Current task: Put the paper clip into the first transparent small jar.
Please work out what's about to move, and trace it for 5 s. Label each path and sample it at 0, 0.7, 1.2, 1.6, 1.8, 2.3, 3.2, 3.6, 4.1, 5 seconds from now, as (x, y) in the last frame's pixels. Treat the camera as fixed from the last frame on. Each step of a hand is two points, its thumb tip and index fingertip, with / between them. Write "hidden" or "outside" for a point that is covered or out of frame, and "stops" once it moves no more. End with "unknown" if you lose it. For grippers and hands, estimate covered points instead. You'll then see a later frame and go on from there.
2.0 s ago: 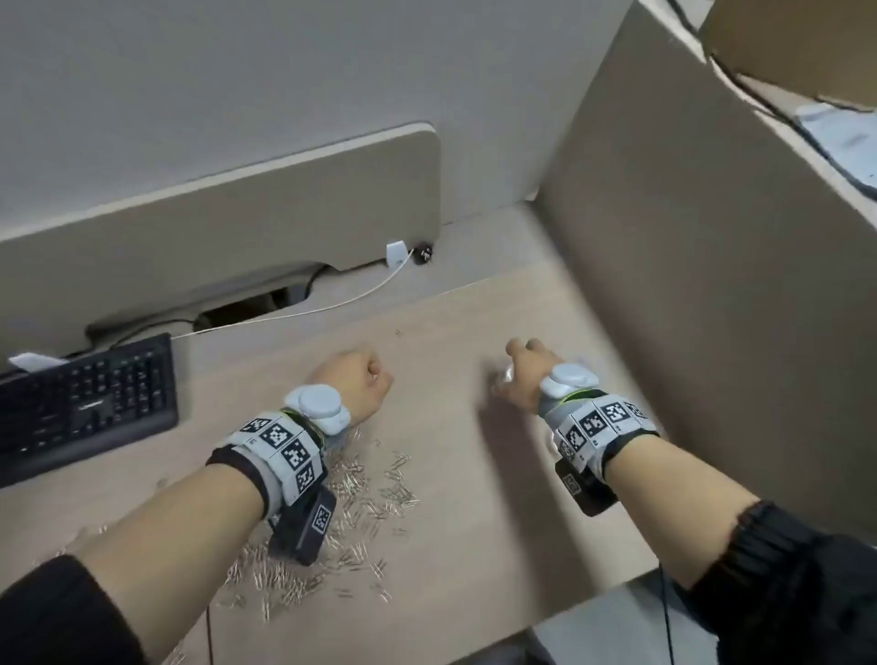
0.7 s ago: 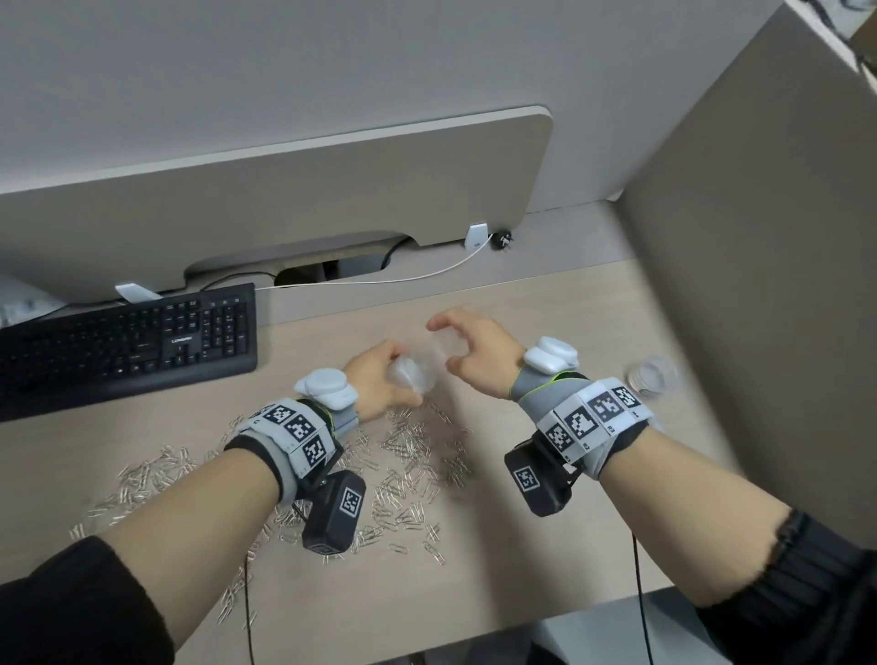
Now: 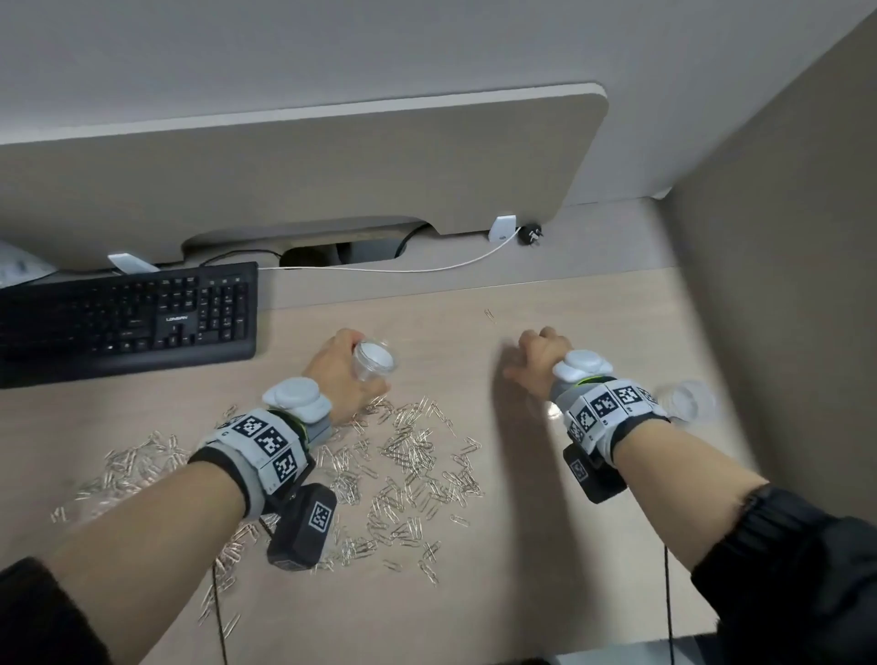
small transparent jar: (371, 361) (303, 378) (259, 439) (234, 462) (220, 470) (232, 461) (210, 442) (190, 433) (175, 456) (228, 456)
round transparent jar lid: (515, 382) (552, 402) stops
pile of silver paper clips: (384, 480) (384, 480) (384, 480) (345, 462) (329, 468) (255, 507) (255, 507) (255, 507) (228, 510) (167, 558)
left hand: (389, 386)/(366, 342) (320, 404)/(299, 359) (268, 473)/(261, 417) (243, 494)/(237, 437) (230, 502)/(222, 442) (239, 495)/(233, 437) (223, 477)/(211, 420) (199, 467)/(182, 418) (184, 490)/(167, 443) (239, 490)/(235, 427)
right hand: (506, 371)/(526, 355) (439, 377)/(441, 371) (448, 444)/(474, 442) (343, 473)/(400, 437) (351, 475)/(371, 441) (318, 453)/(319, 451) (214, 422)/(190, 420) (328, 414)/(352, 410) (296, 457)/(339, 414) (240, 440)/(232, 436)

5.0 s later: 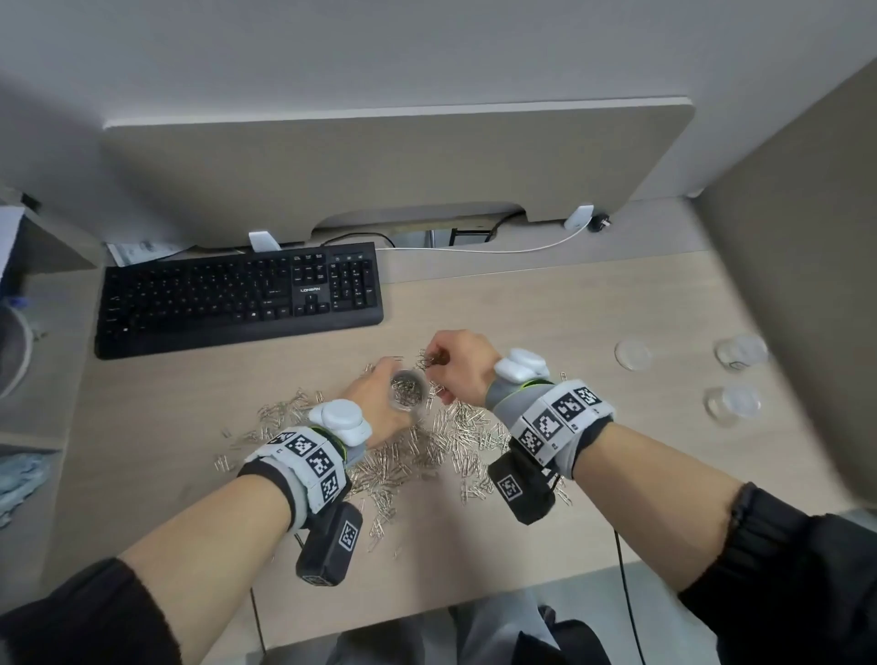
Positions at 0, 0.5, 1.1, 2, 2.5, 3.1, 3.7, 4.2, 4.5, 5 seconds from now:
small transparent jar: (407, 389) (411, 383) (352, 393) (361, 409) (380, 412) (395, 413) (412, 409) (404, 409) (390, 415) (382, 419)
pile of silver paper clips: (432, 441) (432, 441) (432, 441) (432, 441) (432, 441) (432, 441) (432, 441) (442, 447) (425, 440) (411, 454)
left hand: (426, 415)/(405, 368) (427, 407)/(406, 365) (368, 419)/(341, 380) (373, 437)/(359, 394) (391, 442)/(376, 394) (405, 445)/(394, 400) (419, 441)/(409, 394) (412, 438)/(397, 390) (402, 442)/(383, 396) (389, 446)/(376, 404)
right hand: (429, 370)/(426, 366) (428, 371)/(406, 361) (485, 366)/(503, 340) (555, 387)/(564, 383) (501, 379)/(508, 367) (578, 434)/(594, 434) (564, 467)/(565, 486) (494, 428)/(523, 424) (451, 453)/(481, 421) (470, 428)/(463, 424)

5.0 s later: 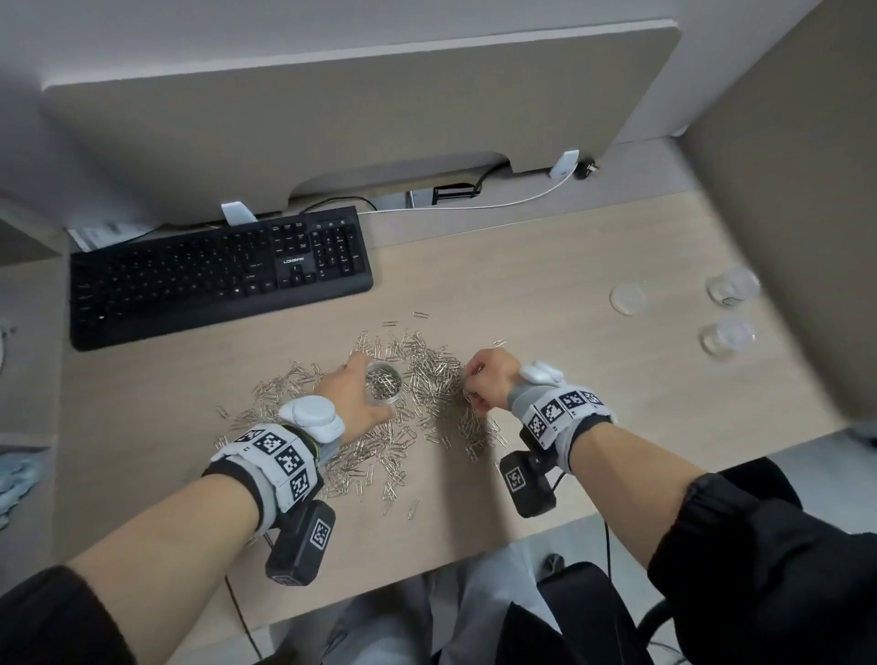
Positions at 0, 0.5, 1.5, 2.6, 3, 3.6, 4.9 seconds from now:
small transparent jar: (384, 383) (400, 375) (374, 367) (365, 377) (360, 385) (396, 377) (375, 364)
pile of silver paper clips: (421, 404) (421, 404) (421, 404) (415, 407) (398, 415) (410, 415) (410, 415)
left hand: (393, 409)/(375, 369) (417, 410)/(393, 358) (391, 394)/(365, 349) (374, 406)/(352, 358) (368, 414)/(349, 368) (405, 405)/(384, 357) (388, 393)/(367, 346)
right hand: (473, 385)/(466, 382) (414, 355)/(406, 350) (472, 339)/(468, 339) (456, 383)/(470, 355) (459, 396)/(434, 369) (433, 342)/(429, 339) (381, 342)/(367, 343)

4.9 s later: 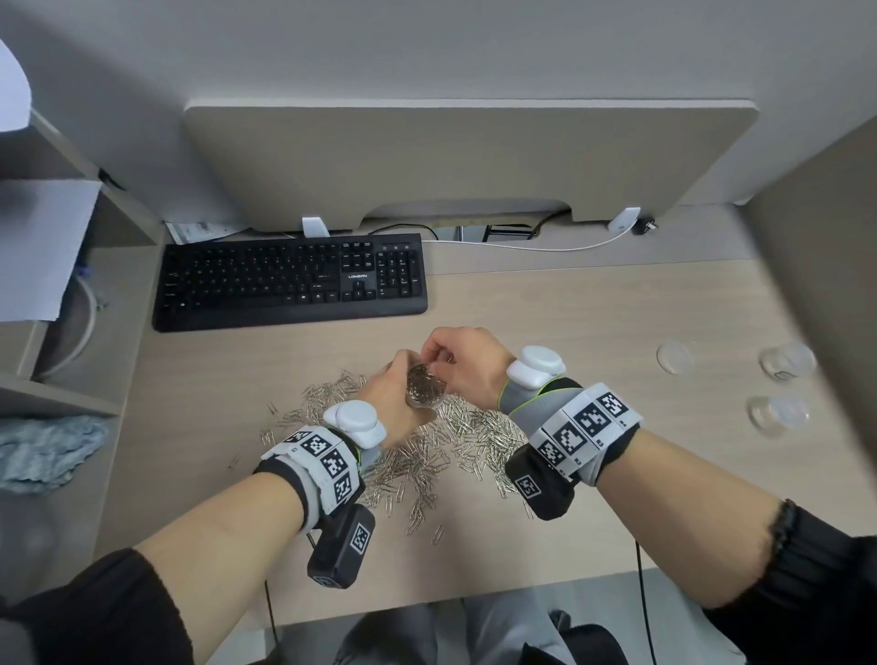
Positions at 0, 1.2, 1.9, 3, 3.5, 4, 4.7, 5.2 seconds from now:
small transparent jar: (425, 385) (429, 395) (431, 399) (441, 401) (445, 400) (441, 395) (429, 384) (408, 384)
pile of silver paper clips: (438, 441) (438, 441) (459, 439) (446, 439) stops
left hand: (434, 415)/(420, 367) (442, 420)/(423, 373) (441, 426)/(424, 379) (449, 430)/(435, 382) (454, 431)/(441, 379) (453, 422)/(436, 376) (442, 420)/(432, 365) (423, 413)/(404, 366)
right hand: (437, 365)/(424, 364) (563, 430)/(567, 430) (505, 446)/(522, 418) (495, 402)/(502, 398) (457, 392)/(450, 385) (450, 372)/(433, 370) (442, 368)/(450, 351) (478, 373)/(492, 375)

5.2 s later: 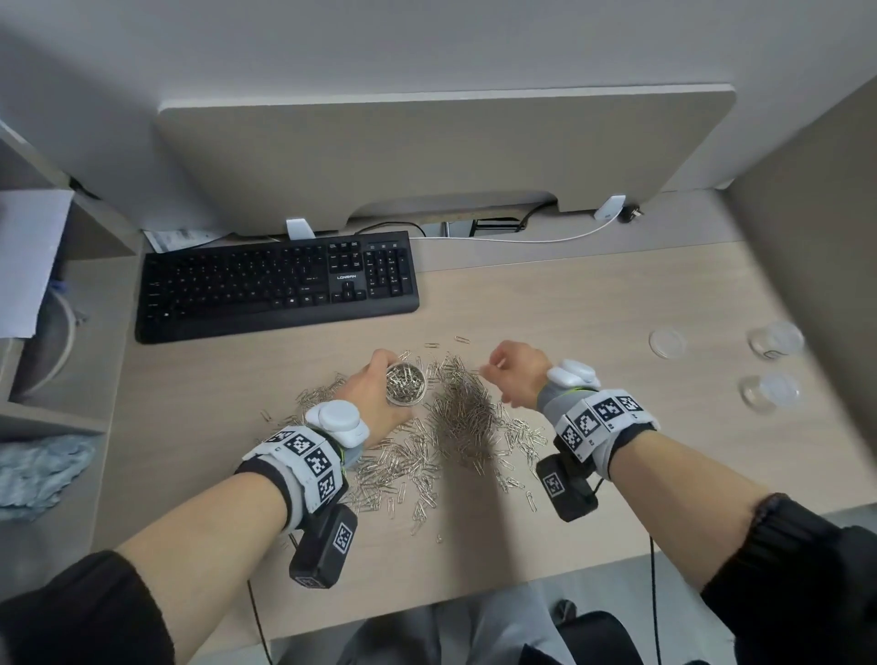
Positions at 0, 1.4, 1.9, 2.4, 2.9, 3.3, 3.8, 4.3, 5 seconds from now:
small transparent jar: (404, 383) (413, 400) (433, 389) (426, 379) (423, 373) (387, 376) (380, 396) (402, 400) (412, 384)
pile of silver paper clips: (440, 435) (440, 435) (440, 435) (440, 435) (440, 435) (430, 431) (416, 444) (422, 450) (422, 450)
left hand: (421, 411)/(398, 365) (424, 428)/(405, 381) (443, 415)/(425, 372) (436, 406)/(416, 364) (435, 400)/(414, 356) (404, 401)/(376, 363) (394, 423)/(368, 380) (414, 427)/(392, 381) (425, 412)/(402, 369)
right hand: (474, 367)/(488, 369) (481, 391)/(468, 388) (448, 376)/(433, 367) (437, 361)/(425, 357) (415, 370)/(439, 348) (442, 379)/(468, 348) (462, 408)/(447, 386) (442, 371)/(441, 365) (416, 357)/(408, 363)

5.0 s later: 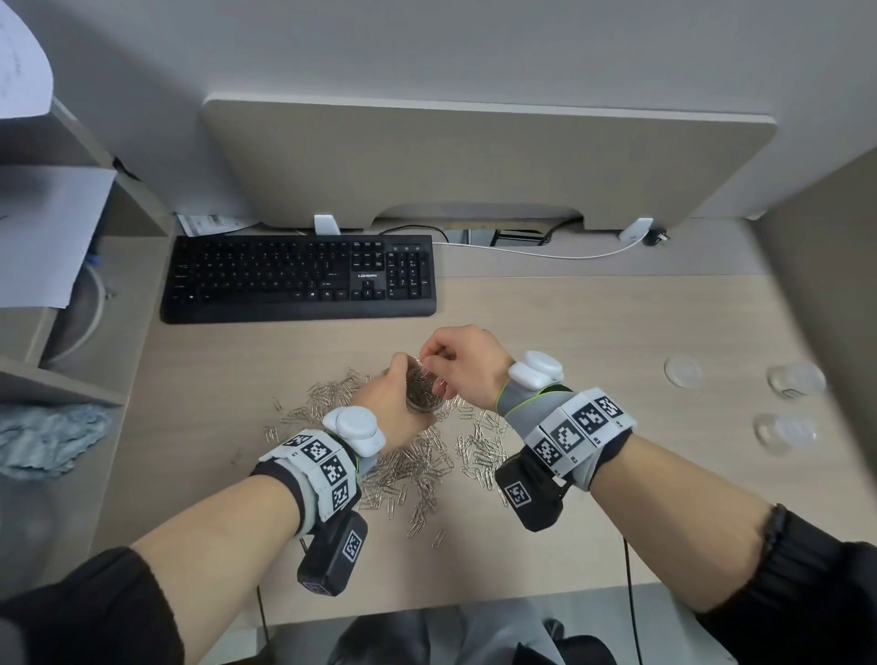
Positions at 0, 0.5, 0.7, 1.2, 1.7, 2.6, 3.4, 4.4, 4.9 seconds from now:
small transparent jar: (423, 388) (413, 379) (414, 377) (416, 377) (366, 365) (360, 371) (355, 369) (362, 392) (380, 394)
pile of silver paper clips: (429, 457) (429, 457) (429, 457) (429, 457) (429, 457) (429, 457) (429, 457) (405, 449) (412, 455)
left hand: (434, 417)/(415, 373) (428, 408)/(409, 366) (428, 405)/(408, 361) (426, 405)/(407, 360) (381, 390)/(356, 353) (375, 396)/(350, 360) (368, 394)/(345, 358) (373, 418)/(351, 378) (401, 423)/(374, 378)
right hand: (431, 363)/(422, 368) (425, 353)/(415, 358) (427, 341)/(419, 345) (411, 375)/(420, 347) (413, 348)/(411, 327) (412, 347)/(405, 329) (416, 333)/(405, 316) (425, 399)/(403, 382) (394, 370)/(388, 366)

